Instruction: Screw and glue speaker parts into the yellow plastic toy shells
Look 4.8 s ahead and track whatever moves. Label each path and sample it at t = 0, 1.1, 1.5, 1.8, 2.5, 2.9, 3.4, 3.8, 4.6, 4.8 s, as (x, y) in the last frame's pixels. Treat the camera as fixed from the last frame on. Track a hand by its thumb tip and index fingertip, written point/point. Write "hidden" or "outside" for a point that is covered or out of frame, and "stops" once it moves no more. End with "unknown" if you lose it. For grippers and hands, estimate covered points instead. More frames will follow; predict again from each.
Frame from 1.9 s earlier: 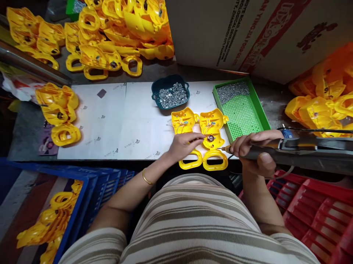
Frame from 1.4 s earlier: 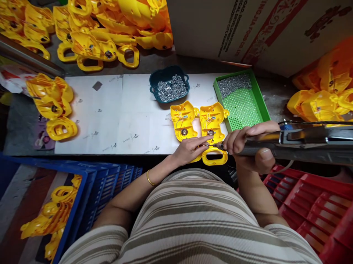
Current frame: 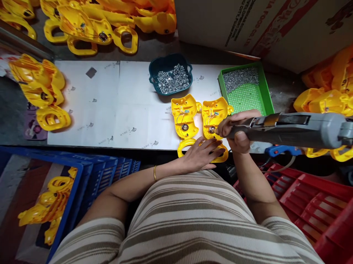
grey electric screwdriver: (284, 130) (297, 141) (293, 145) (294, 140) (274, 120) (270, 120) (257, 123) (302, 134) (293, 147) (296, 153)
left hand: (215, 166)/(222, 151) (213, 143)/(213, 141) (212, 144)/(211, 145) (212, 149)/(211, 140) (214, 165)/(222, 147) (212, 163)/(220, 148) (214, 162)/(221, 148) (216, 157)/(216, 143) (176, 79)/(179, 76) (175, 77)/(177, 75)
right hand: (237, 135)/(237, 121) (270, 150)/(260, 135) (258, 154)/(249, 136) (262, 148)/(251, 131) (232, 129)/(230, 119) (226, 129)/(226, 121) (218, 137)/(217, 124) (285, 142)/(274, 126) (262, 151)/(257, 136) (261, 157)/(256, 142)

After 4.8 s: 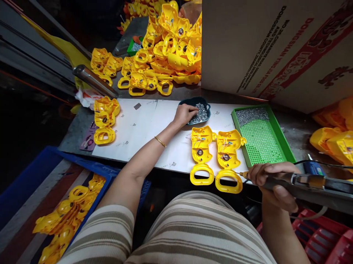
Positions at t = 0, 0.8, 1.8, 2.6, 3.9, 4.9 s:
grey electric screwdriver: (309, 188) (301, 183) (284, 182) (276, 180) (248, 148) (262, 148)
left hand: (197, 111)/(199, 110) (218, 172)/(218, 160) (219, 174)/(221, 160) (219, 175)/(225, 159) (210, 172)/(200, 148) (209, 171)/(200, 149)
right hand: (277, 188)/(270, 172) (278, 189)/(269, 173) (267, 188)/(261, 174) (255, 187)/(244, 170) (219, 155)/(218, 144) (248, 161)/(235, 146)

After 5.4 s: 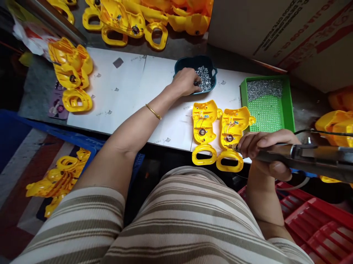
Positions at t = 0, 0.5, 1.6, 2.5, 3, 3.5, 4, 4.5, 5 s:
grey electric screwdriver: (306, 158) (307, 166) hidden hidden hidden (283, 142) (249, 130) (239, 132) (273, 150)
left hand: (199, 90)/(200, 85) (197, 81)/(199, 81) (219, 131)/(212, 132) (214, 142)/(216, 143) (214, 146)/(214, 137) (206, 140)/(191, 116) (206, 141)/(191, 116) (205, 139)/(193, 117) (202, 139)/(194, 115)
right hand: (274, 167)/(262, 146) (274, 169)/(264, 149) (336, 160)/(315, 139) (298, 162)/(284, 146) (279, 162)/(266, 141) (229, 144)/(229, 126) (216, 138)/(214, 122) (206, 138)/(208, 130) (225, 152)/(219, 130)

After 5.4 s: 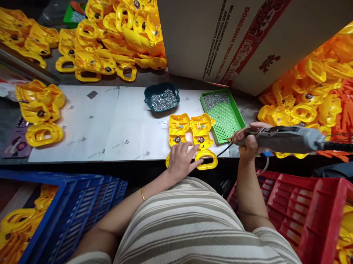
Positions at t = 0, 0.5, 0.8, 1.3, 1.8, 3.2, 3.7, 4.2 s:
grey electric screwdriver: (279, 139) (266, 134) (263, 134) (261, 132) stops
yellow toy shell: (202, 138) (200, 139) (200, 138) (192, 139) (176, 146) (176, 149) stops
yellow toy shell: (178, 137) (174, 137) (174, 136) (170, 131) (166, 124) stops
blue hot glue gun: (268, 153) (268, 153) (268, 153) (268, 153) (262, 146) (220, 162) (224, 158) (223, 159)
left hand: (199, 160)/(198, 145) (189, 162)/(192, 155) (193, 165)/(193, 156) (173, 156)/(178, 153) (152, 145)/(161, 144) (200, 160)/(196, 136) (200, 155)/(195, 134) (200, 155)/(197, 134)
right hand: (250, 136)/(253, 127) (240, 134)/(244, 126) (238, 133)/(246, 122) (264, 155)/(273, 148) (255, 153)/(257, 156) (217, 176)/(213, 166) (221, 169)/(217, 166) (221, 167)/(216, 168)

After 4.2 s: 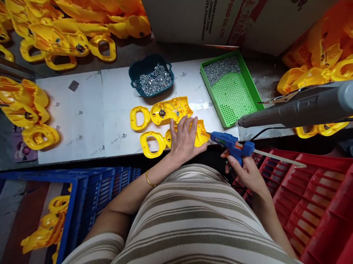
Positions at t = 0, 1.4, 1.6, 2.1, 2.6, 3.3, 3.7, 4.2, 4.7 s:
blue hot glue gun: (232, 145) (231, 143) (231, 138) (212, 116) (210, 115) (210, 115) (209, 115) (210, 116) (206, 128)
left hand: (205, 142)/(198, 119) (205, 142)/(198, 118) (206, 144)/(197, 119) (190, 120)/(178, 98) stops
right hand: (229, 156)/(224, 156) (229, 156)/(224, 156) (226, 151)/(220, 148) (212, 130)/(209, 125) (210, 128)/(209, 129) (209, 129)/(213, 130) (209, 129)/(217, 136) (210, 129)/(214, 136) (212, 137)/(208, 127)

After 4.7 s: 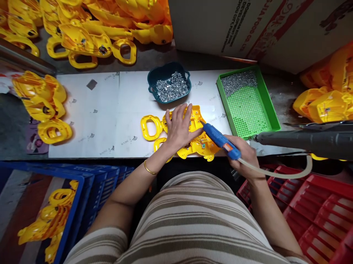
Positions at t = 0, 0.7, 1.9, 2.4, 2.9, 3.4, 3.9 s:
blue hot glue gun: (222, 142) (313, 173) (289, 154) stops
left hand: (205, 128)/(193, 105) (205, 125)/(196, 101) (197, 152)/(187, 132) (192, 153)/(183, 136) (190, 149)/(187, 141) (190, 149)/(188, 148) (192, 148)/(191, 147)
right hand: (226, 150)/(221, 139) (294, 174)/(290, 176) (235, 161)/(235, 156) (198, 142)/(198, 140) (200, 145)/(203, 145) (201, 142)/(203, 143) (197, 143)/(200, 144)

